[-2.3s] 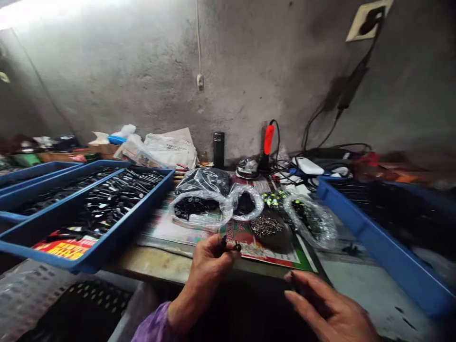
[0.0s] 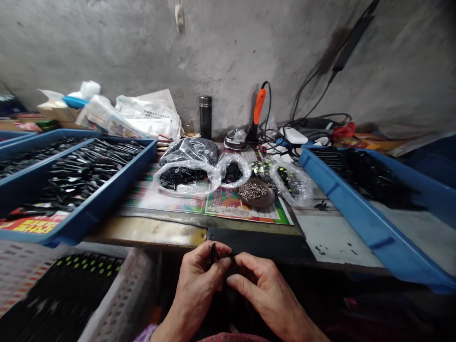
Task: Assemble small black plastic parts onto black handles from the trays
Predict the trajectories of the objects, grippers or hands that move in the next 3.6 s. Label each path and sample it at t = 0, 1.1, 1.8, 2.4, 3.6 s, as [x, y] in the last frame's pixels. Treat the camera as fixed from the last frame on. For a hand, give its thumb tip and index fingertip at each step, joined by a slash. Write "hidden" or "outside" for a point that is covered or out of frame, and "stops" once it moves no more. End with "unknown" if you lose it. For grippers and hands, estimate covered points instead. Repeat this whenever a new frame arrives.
black plastic handle: [212, 254] [211, 260] [227, 266] [229, 268] hidden
left hand: [234, 257]/[230, 255] [220, 255]/[219, 264] [235, 267]/[231, 278] [238, 268]/[236, 278] [238, 274]/[234, 286]
right hand: [229, 276]/[230, 286] [226, 273]/[222, 268] [226, 275]/[220, 262] [228, 278]/[223, 261] [230, 265]/[231, 274]

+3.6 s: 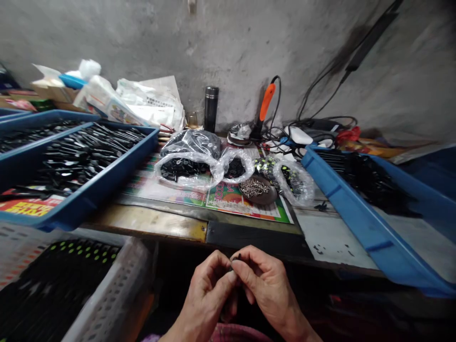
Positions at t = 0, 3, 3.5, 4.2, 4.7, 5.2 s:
black plastic handle: hidden [202, 234] [224, 254] [226, 266] [232, 270] [232, 273]
black plastic head with stem: hidden [222, 205] [239, 236] [233, 257] [239, 264] [238, 267]
left hand: [240, 268]/[234, 280] [204, 233]/[204, 248] [227, 253]/[222, 265] [231, 265]/[228, 280] [231, 273]/[236, 281] [238, 272]/[234, 286]
right hand: [231, 258]/[230, 268] [221, 199]/[219, 203] [241, 232]/[235, 232] [236, 250]/[232, 252] [242, 253]/[239, 259] [236, 252]/[235, 263]

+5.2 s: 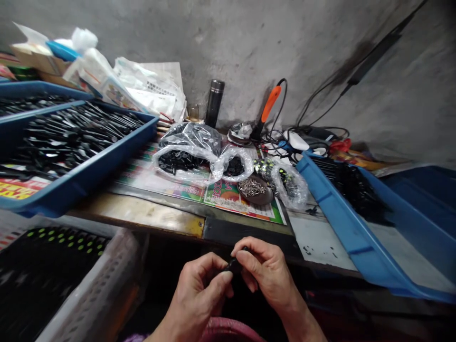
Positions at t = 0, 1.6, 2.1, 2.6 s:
black plastic handle: [229, 270] hidden hidden [221, 238]
black plastic head with stem: [235, 264] hidden hidden [224, 232]
right hand: [235, 249]/[232, 260] [257, 202]/[256, 196] [261, 200]/[260, 205] [254, 222]/[252, 231]

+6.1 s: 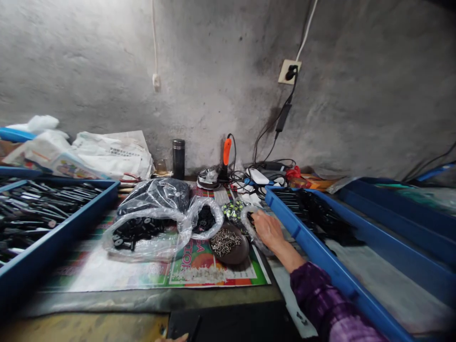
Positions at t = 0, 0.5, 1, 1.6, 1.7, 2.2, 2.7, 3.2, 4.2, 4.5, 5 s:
small green and black cap: hidden [256, 229] [230, 319] outside outside outside outside outside outside outside outside
right hand: [249, 222]/[253, 223] [254, 224]/[253, 230] [227, 319]/[226, 313] outside outside outside outside outside outside outside outside

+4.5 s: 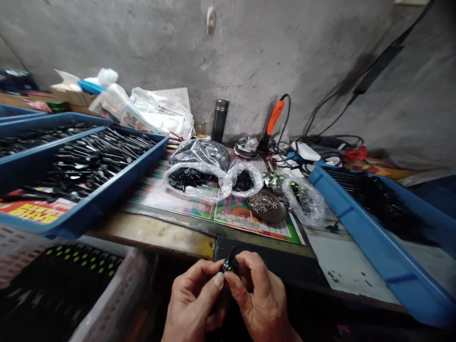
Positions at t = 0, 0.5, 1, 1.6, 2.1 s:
right hand: [233, 272]/[235, 261] [231, 264]/[231, 270] [235, 248]/[238, 227] [229, 257]/[235, 245] [226, 263]/[227, 272]

